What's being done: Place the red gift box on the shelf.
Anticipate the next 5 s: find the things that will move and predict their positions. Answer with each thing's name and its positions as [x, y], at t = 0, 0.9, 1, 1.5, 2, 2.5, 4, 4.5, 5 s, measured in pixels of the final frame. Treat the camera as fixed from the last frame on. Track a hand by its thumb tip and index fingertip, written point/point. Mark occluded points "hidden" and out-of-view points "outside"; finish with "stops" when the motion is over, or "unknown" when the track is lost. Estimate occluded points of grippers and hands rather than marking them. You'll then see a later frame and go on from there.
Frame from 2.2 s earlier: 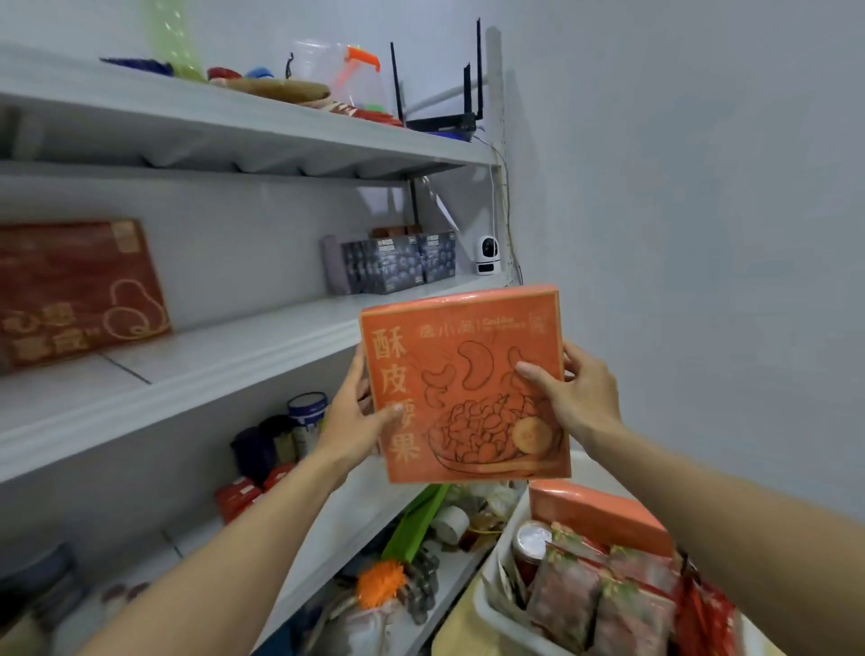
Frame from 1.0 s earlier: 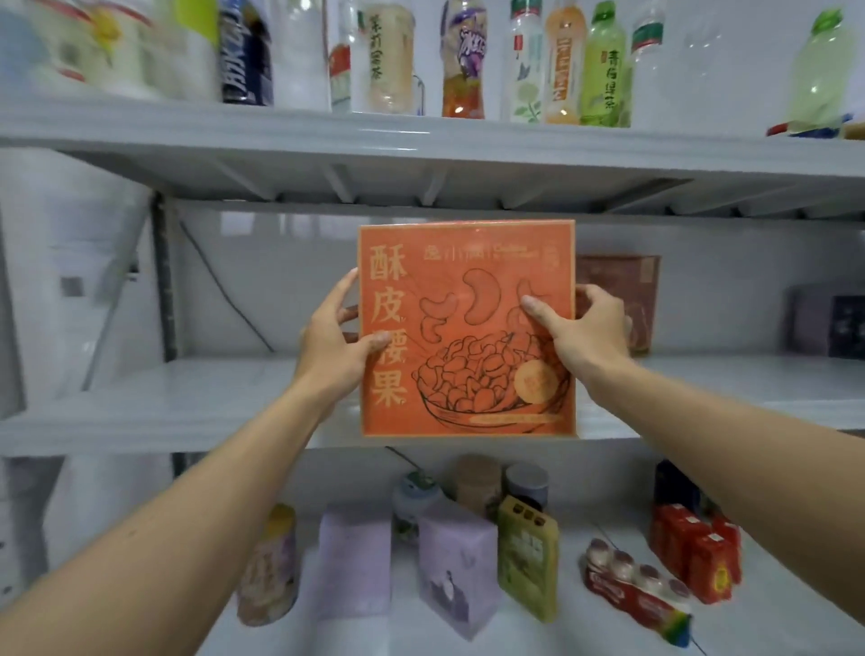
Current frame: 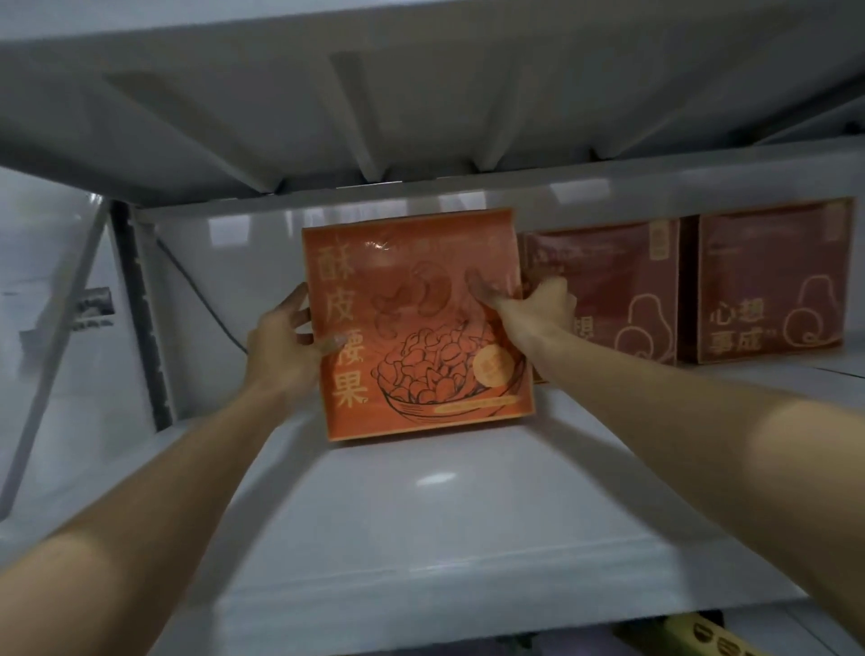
orange cashew gift box: [419, 325] [398, 320] [398, 322] [398, 321] [408, 319] stops
left hand: [350, 333]/[328, 273] [347, 330]/[325, 291] [351, 330]/[326, 292] [370, 374]/[328, 313] [369, 382]/[341, 328] [364, 378]/[339, 331] [339, 404]/[319, 344] [286, 549]/[263, 446] outside/[422, 607]
right hand: [475, 276]/[504, 290] [438, 317]/[471, 287] [439, 320]/[465, 290] [451, 372]/[486, 299] [467, 372]/[482, 303] [481, 375]/[480, 307] [397, 379]/[416, 337] [376, 523]/[416, 437] outside/[711, 632]

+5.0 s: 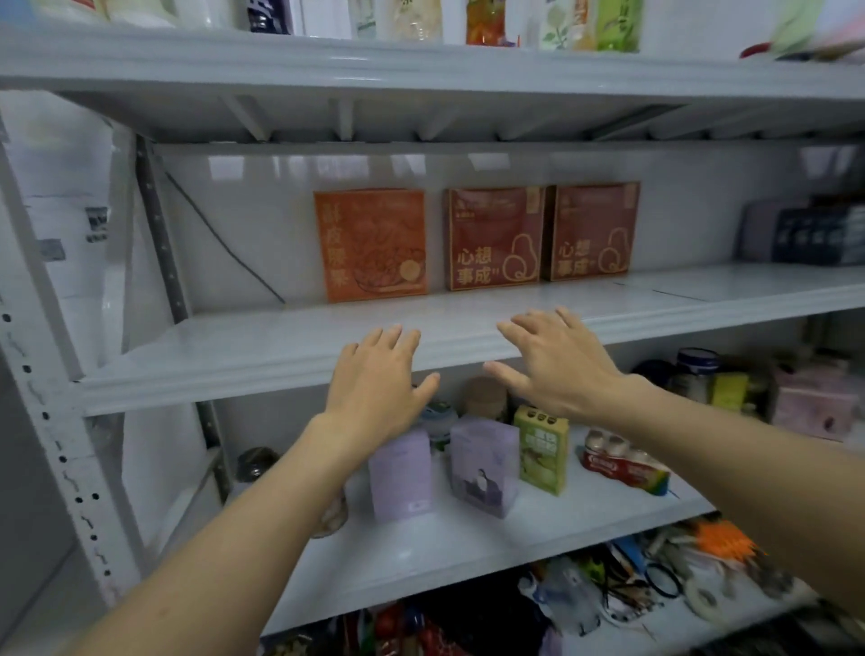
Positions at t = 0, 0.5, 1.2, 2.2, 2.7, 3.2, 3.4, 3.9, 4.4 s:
left hand: [437, 366]/[414, 321] [796, 413]/[755, 353] outside outside outside outside outside outside outside
right hand: [485, 358]/[500, 321] [843, 412]/[843, 365] outside outside outside outside outside outside outside

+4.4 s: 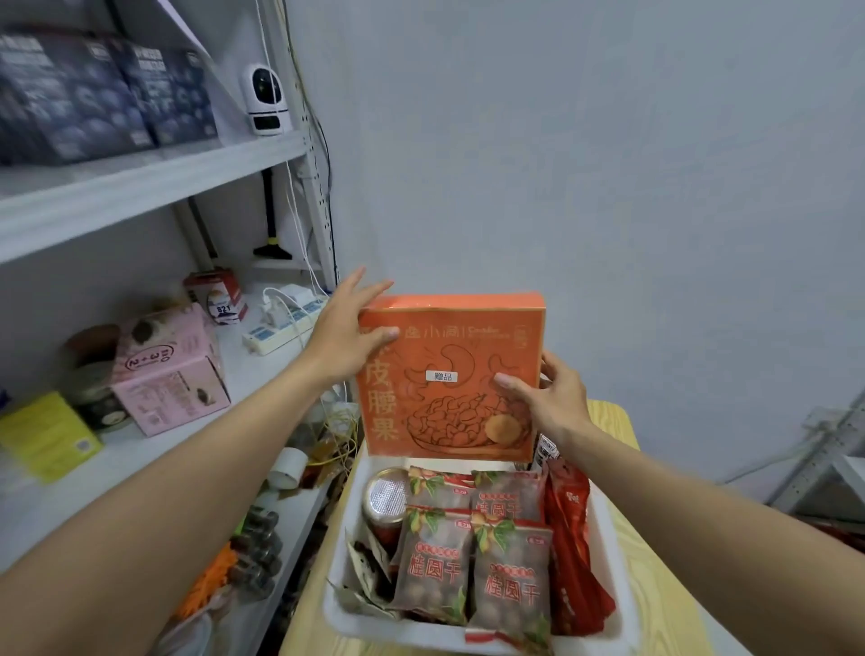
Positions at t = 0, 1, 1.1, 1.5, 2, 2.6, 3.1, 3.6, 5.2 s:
orange cashew gift box with white sticker: [451, 376] [406, 290] [386, 275] [225, 180] hidden hidden hidden hidden hidden
left hand: [397, 324]/[388, 275] [334, 313]/[303, 256] [312, 300]/[270, 240] [106, 223]/outside unknown
right hand: [498, 375]/[512, 349] [464, 268]/[488, 257] [436, 257]/[457, 247] [293, 185]/[352, 138] unknown

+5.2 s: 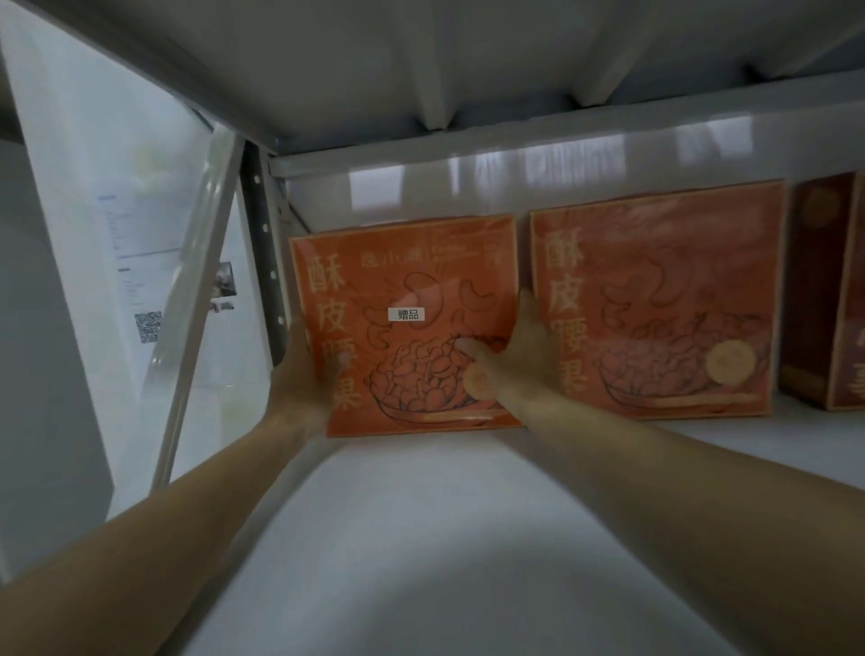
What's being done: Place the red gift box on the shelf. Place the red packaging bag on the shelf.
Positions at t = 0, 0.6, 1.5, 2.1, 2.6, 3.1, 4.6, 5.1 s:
left hand: [350, 336]/[319, 303] [367, 373]/[311, 312] [361, 382]/[308, 312] [366, 393]/[310, 324] [373, 457]/[359, 399] [460, 539]/[428, 414] unknown
right hand: [455, 336]/[505, 292] [472, 363]/[532, 295] [476, 390]/[528, 295] [479, 391]/[530, 296] [475, 427]/[492, 395] [589, 536]/[576, 413] unknown

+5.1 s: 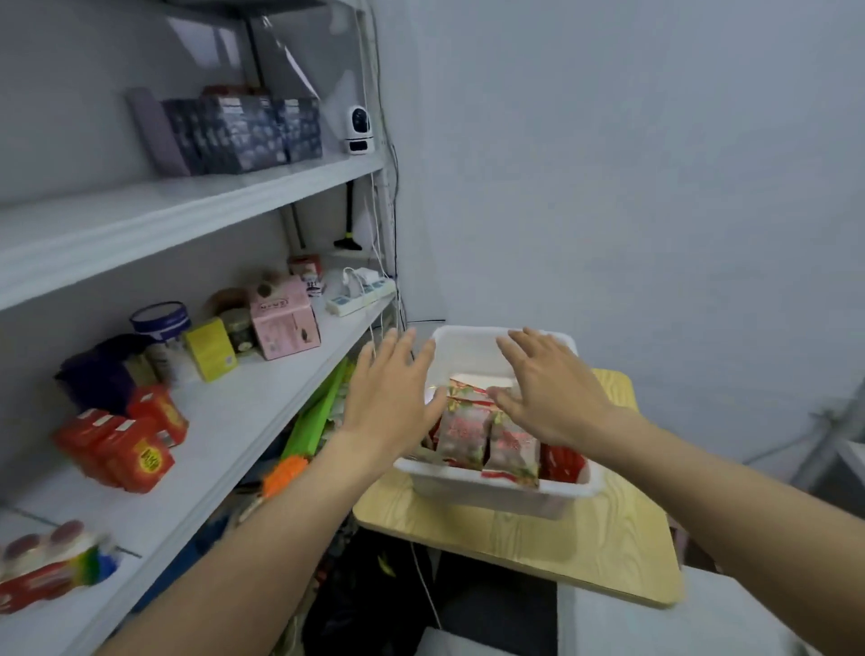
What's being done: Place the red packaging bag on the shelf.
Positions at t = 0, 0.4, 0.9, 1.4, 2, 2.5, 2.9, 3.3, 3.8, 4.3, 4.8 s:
red chestnut snack pouch: hidden hidden hidden [570, 411] [579, 370] [552, 330] [529, 334] [519, 344] [514, 347] [508, 330] [481, 289]
red chestnut snack pouch: hidden hidden hidden hidden hidden hidden hidden [558, 430] [564, 430] [569, 348] [546, 293]
left hand: [447, 379]/[431, 329] [498, 339]/[487, 301] [530, 333]/[521, 305] [546, 354]/[544, 327] [535, 364]/[533, 330] [549, 355]/[531, 316] [529, 354]/[510, 320] [521, 363]/[498, 331] [518, 364]/[494, 334] [512, 349]/[489, 317] [482, 309]/[457, 276]
right hand: [487, 381]/[499, 334] [532, 351]/[543, 321] [565, 337]/[573, 322] [563, 389]/[576, 396] [589, 347]/[587, 355] [575, 304]/[571, 300] [567, 341]/[578, 327] [555, 413]/[562, 412] [567, 407]/[559, 404] [583, 320]/[582, 328] [555, 250]/[561, 258]

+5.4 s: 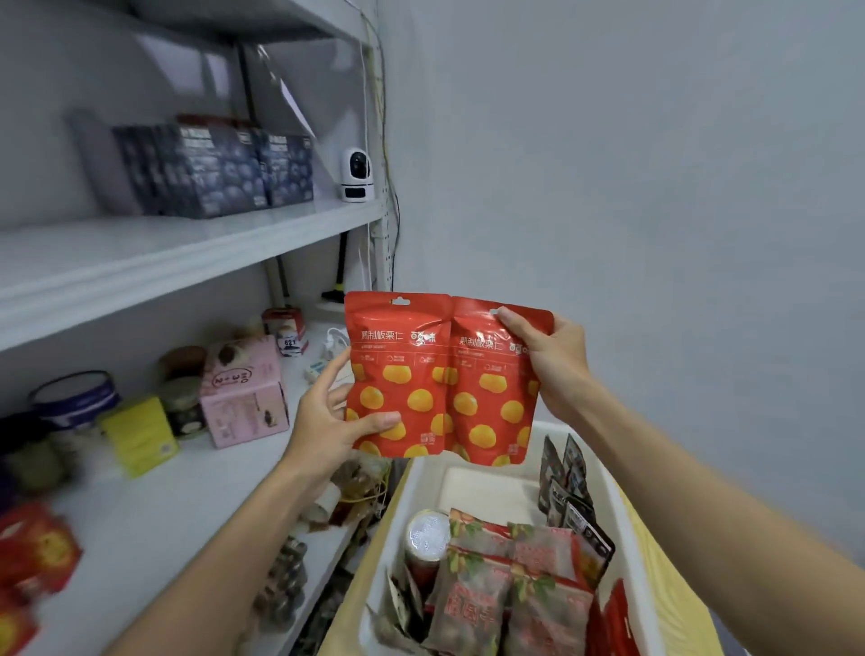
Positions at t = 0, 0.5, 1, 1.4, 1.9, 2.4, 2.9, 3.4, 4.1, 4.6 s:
red chestnut snack pouch: [399, 375] [218, 541] hidden hidden hidden hidden hidden hidden hidden hidden
red chestnut snack pouch: [495, 383] [378, 498] hidden hidden hidden hidden hidden hidden hidden hidden
left hand: [401, 421]/[360, 347] [237, 635]/[121, 517] unknown
right hand: [496, 309]/[504, 318] [345, 385]/[357, 385] unknown

